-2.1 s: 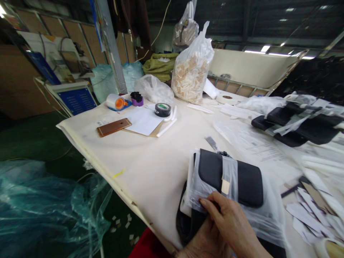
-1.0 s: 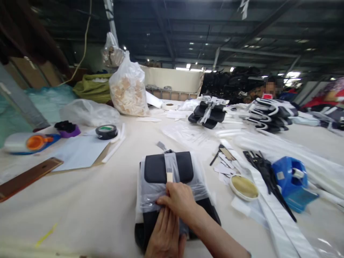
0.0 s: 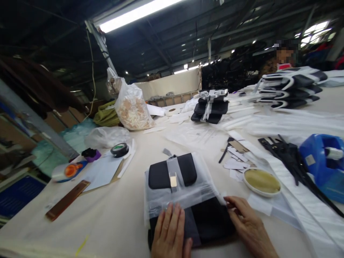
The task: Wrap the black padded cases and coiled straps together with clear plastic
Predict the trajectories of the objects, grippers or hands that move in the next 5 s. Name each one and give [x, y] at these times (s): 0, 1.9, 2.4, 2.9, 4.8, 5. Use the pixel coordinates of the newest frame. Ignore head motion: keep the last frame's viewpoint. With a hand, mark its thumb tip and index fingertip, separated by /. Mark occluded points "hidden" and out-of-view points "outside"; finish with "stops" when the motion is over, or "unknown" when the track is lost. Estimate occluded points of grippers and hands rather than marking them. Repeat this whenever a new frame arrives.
black padded case bundle with coiled straps in clear plastic: [180, 199] [177, 184] [174, 184] [172, 189] [175, 195] [174, 196]
right hand: [229, 205]/[223, 199] [208, 201]/[214, 184] [207, 199]/[212, 180] [205, 206]/[210, 187] [198, 165]/[196, 168] unknown

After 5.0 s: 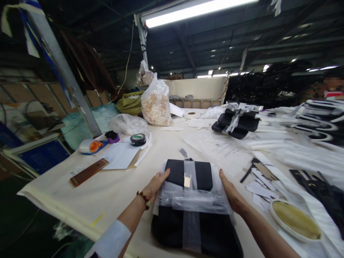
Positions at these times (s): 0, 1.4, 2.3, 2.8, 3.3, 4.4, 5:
black padded case bundle with coiled straps in clear plastic: [191, 202] [182, 218] [195, 204] [195, 207] [195, 207] [192, 206] [191, 209]
left hand: [169, 169]/[172, 173] [181, 182]/[183, 179] [160, 216]/[166, 199] outside/[200, 246] [165, 187]/[160, 177] [166, 177]/[166, 171] [167, 172]/[168, 172]

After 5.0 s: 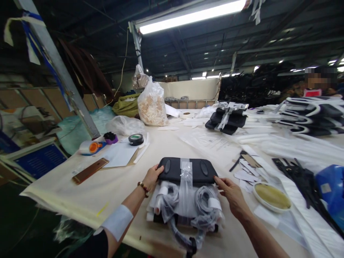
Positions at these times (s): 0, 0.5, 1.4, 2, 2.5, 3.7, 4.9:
black padded case bundle with coiled straps in clear plastic: [186, 193] [187, 193] [187, 190] [186, 190] [184, 187] [187, 188] [187, 187]
left hand: [164, 164]/[165, 165] [186, 242]/[191, 225] [160, 204]/[160, 207] [157, 203]/[162, 200] [156, 213]/[164, 212] [194, 216]/[198, 209] [204, 214]/[219, 203]
right hand: [216, 175]/[215, 181] [212, 203]/[217, 196] unknown

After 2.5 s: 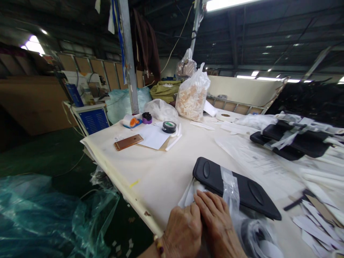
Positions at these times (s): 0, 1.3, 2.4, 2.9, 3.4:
black padded case bundle with coiled straps in clear plastic: [231, 208] [246, 215] [237, 209] [234, 209] [234, 211]
left hand: [192, 220]/[198, 222] outside/[263, 255] [257, 257]/[284, 256] outside outside

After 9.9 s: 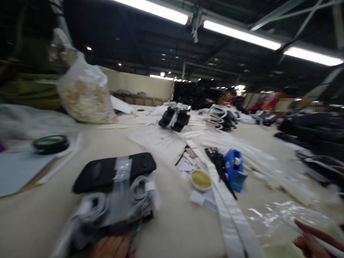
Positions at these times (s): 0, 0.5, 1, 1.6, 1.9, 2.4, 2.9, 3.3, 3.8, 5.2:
small white wrapping roll: hidden hidden [118, 236] [107, 240] [105, 240] [114, 241] [117, 236] hidden hidden [110, 245]
left hand: [143, 246]/[142, 233] outside/[111, 255] [100, 240]/[106, 242] [104, 236]/[110, 238] outside/[94, 248] [115, 253]/[120, 223] [113, 257]/[119, 234] outside/[116, 241] outside/[115, 245] outside/[119, 248]

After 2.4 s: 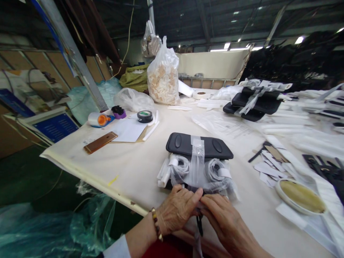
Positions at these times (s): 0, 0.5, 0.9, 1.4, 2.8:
left hand: [200, 213]/[203, 193] [200, 215]/[200, 200] [197, 215]/[197, 204] [194, 218]/[197, 206] [196, 215]/[201, 211]
right hand: [207, 208]/[198, 206] [217, 209]/[203, 199] [205, 219]/[198, 201] [205, 218]/[197, 201] [207, 213]/[199, 201]

